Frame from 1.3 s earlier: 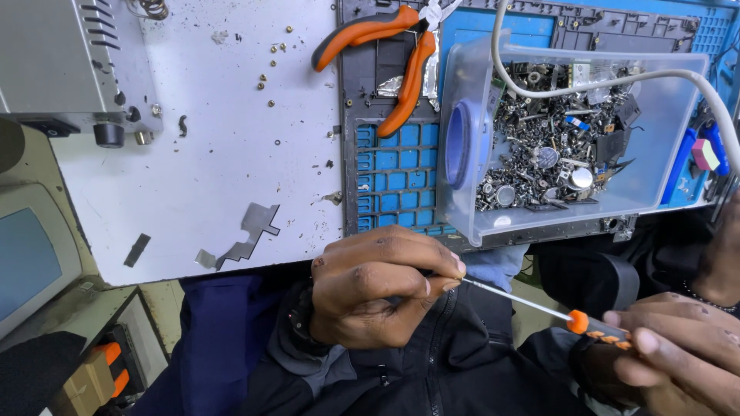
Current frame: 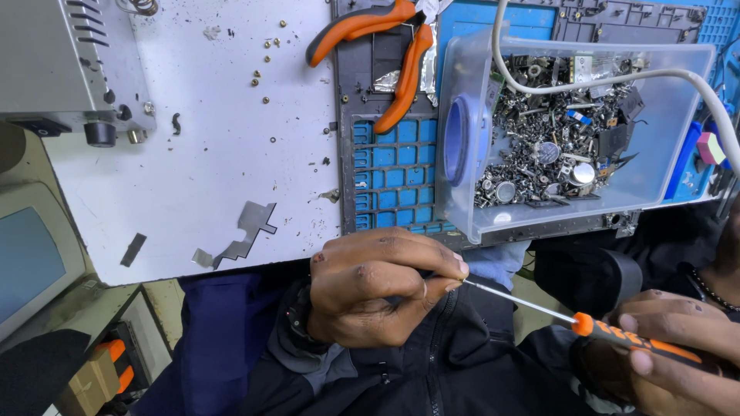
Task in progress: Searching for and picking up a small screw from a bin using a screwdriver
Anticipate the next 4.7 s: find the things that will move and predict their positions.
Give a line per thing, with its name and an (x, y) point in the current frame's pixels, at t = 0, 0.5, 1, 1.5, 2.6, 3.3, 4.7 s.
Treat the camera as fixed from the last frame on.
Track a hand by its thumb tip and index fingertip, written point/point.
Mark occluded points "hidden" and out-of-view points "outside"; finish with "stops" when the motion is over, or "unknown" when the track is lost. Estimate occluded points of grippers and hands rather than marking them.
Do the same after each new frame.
orange and black screwdriver: (583, 325) (577, 317) (572, 315) (569, 320) (567, 327) (567, 324) (561, 325)
right hand: (625, 340)/(620, 329) (614, 321)/(609, 309) (623, 332)/(616, 316) (610, 328)/(608, 317) (591, 333)/(587, 329) (599, 349)/(606, 330) (594, 372)/(605, 320)

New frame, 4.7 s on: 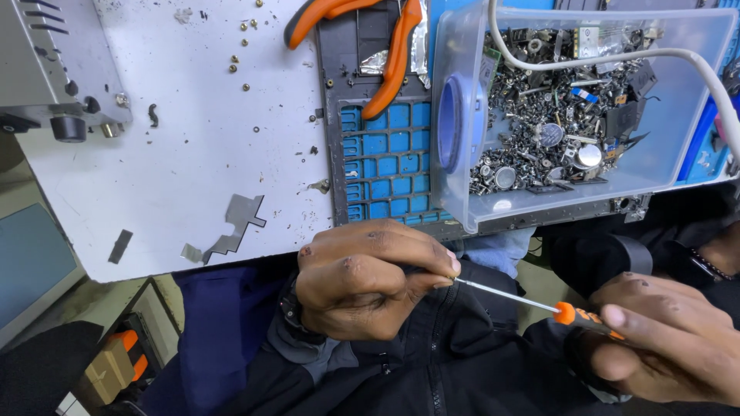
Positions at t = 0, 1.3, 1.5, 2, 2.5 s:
orange and black screwdriver: (564, 313) (558, 306) (556, 308) (559, 303) (556, 300)
left hand: (451, 282)/(403, 291) (447, 271)/(397, 294) (450, 268)/(398, 291) (445, 258)/(399, 288) (441, 258)/(400, 288)
right hand: (599, 361)/(611, 308) (621, 344)/(611, 301) (602, 327)/(648, 331) (612, 337)/(641, 311) (636, 332)/(634, 290)

